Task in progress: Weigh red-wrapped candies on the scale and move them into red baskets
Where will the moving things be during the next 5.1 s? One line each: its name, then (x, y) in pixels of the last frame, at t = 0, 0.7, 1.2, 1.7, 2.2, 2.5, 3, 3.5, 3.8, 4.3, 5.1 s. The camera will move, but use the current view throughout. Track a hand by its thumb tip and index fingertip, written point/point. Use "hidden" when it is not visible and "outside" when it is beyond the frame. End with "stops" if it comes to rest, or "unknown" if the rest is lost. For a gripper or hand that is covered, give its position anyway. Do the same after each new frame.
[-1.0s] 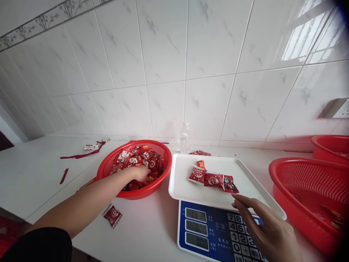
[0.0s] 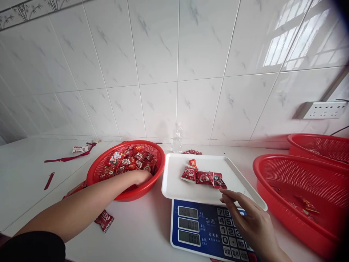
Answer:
red candy packet with white lettering: (189, 173) (189, 173) (189, 173) (189, 173) (189, 173) (189, 173) (189, 173) (195, 176) (196, 176) (186, 173) (199, 180)
red candy packet with white edges: (204, 178) (204, 178) (204, 178) (215, 182) (210, 182) (210, 182) (210, 183) (211, 184) (212, 185) hidden hidden
small orange-red candy: hidden (177, 156) (202, 162) (208, 171) (207, 168) stops
left hand: (151, 181)/(149, 185) (180, 158)/(179, 156) (206, 166)/(206, 162) (222, 186)/(210, 158) (204, 161)/(203, 153) (168, 183)/(173, 175) (163, 185)/(169, 179) (166, 190)/(173, 184) (167, 191)/(173, 185) (165, 188)/(171, 183) (168, 191)/(175, 186)
right hand: (225, 199)/(220, 193) (227, 197)/(221, 193) (229, 197)/(221, 192) (231, 195)/(224, 191) (227, 190)/(223, 180) (222, 191)/(215, 185) (191, 184)/(187, 172) (203, 174)/(200, 167) (206, 174)/(204, 162) (182, 176)/(180, 163) (209, 189)/(195, 176)

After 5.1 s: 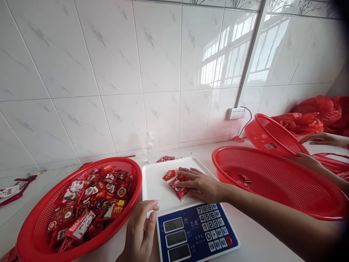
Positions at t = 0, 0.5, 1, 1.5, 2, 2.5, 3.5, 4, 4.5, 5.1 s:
red candy packet with white lettering: (179, 188) (177, 188) (177, 188) (176, 191) (181, 189) (186, 187) hidden hidden hidden hidden
small orange-red candy: (169, 175) (169, 175) (169, 175) (169, 175) (164, 178) (164, 179) (175, 183) (182, 186) (179, 194) (179, 194)
right hand: (188, 193)/(175, 184) (186, 178)/(179, 174) (181, 180)/(177, 171) (170, 179)/(168, 170) (173, 193)/(165, 189) (175, 174)/(173, 170) (171, 187)/(168, 187) (187, 182)/(182, 170) (182, 186)/(175, 171) (180, 183)/(174, 178)

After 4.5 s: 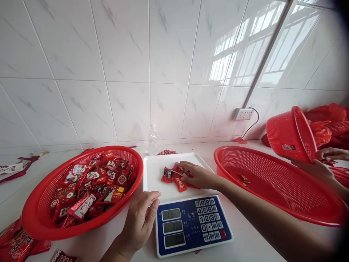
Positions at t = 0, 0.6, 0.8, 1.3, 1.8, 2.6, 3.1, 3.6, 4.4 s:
dark red and black candy packet: (168, 175) (168, 175) (168, 175) (168, 175) (168, 175) (165, 175) (174, 182) stops
right hand: (182, 179)/(176, 164) (180, 176)/(175, 170) (181, 180)/(176, 176) (188, 162)/(189, 167) (183, 170)/(180, 163) (171, 191)/(163, 174) (179, 184)/(177, 167) (173, 187)/(170, 167) (179, 167)/(175, 162)

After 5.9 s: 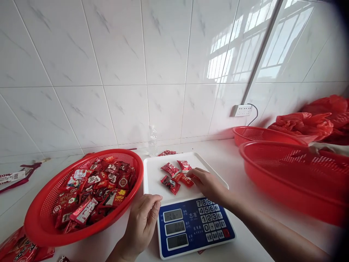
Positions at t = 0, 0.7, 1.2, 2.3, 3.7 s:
right hand: (192, 176)/(185, 176) (220, 163)/(219, 154) (163, 175)/(164, 166) (221, 156)/(222, 158) (212, 146)/(220, 155)

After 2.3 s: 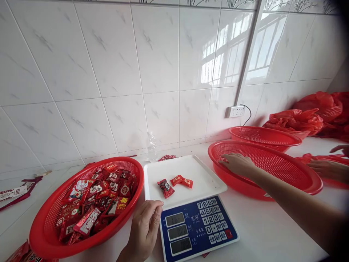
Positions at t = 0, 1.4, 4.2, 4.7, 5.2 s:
left hand: (159, 209)/(166, 207) (159, 209)/(165, 207) (132, 194)/(131, 188) (130, 212)/(133, 187) (125, 181)/(125, 177)
right hand: (217, 157)/(220, 160) (208, 148)/(216, 156) unknown

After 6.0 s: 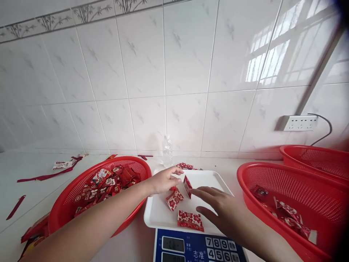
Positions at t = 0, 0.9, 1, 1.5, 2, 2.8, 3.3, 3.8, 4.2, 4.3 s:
long dark red candy packet: hidden hidden hidden hidden (135, 194) (163, 181) (190, 213) stops
bright red printed candy packet: hidden hidden hidden hidden hidden (161, 170) (196, 183) stops
left hand: (180, 180)/(185, 175) (184, 203)/(186, 179) (167, 180)/(169, 171) (131, 213)/(144, 191) (129, 200)/(137, 198) (164, 174)/(164, 167) (170, 186)/(175, 184) (182, 197)/(184, 190) (185, 193)/(188, 178) (192, 202)/(193, 181)
right hand: (199, 207)/(187, 192) (201, 201)/(190, 192) (201, 202)/(192, 191) (201, 204)/(192, 191) (202, 203)/(192, 191) (202, 201)/(191, 186) (197, 211)/(185, 199) (200, 200)/(188, 191) (199, 198)/(190, 182) (196, 203)/(186, 185)

